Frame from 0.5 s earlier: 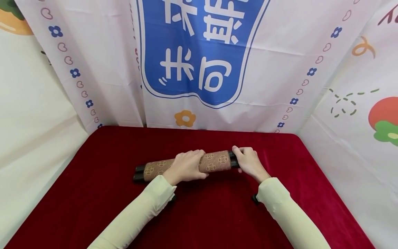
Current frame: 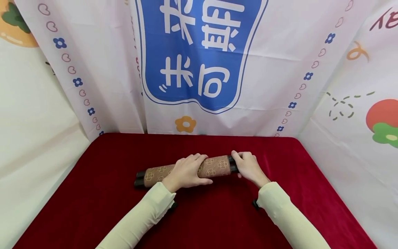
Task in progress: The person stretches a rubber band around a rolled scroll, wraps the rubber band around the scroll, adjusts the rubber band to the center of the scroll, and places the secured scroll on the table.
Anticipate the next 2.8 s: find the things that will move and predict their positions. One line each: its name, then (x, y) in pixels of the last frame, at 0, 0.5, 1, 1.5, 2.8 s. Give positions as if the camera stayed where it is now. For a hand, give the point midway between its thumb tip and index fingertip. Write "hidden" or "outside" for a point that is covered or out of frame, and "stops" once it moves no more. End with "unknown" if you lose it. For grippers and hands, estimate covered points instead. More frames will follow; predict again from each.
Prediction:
rolled brown patterned scroll: (187, 172) (187, 170) (190, 171) (191, 165) (190, 159)
left hand: (203, 170) (191, 172) (186, 172) (186, 166) (186, 156)
right hand: (227, 158) (227, 158) (229, 158) (232, 151) (232, 160)

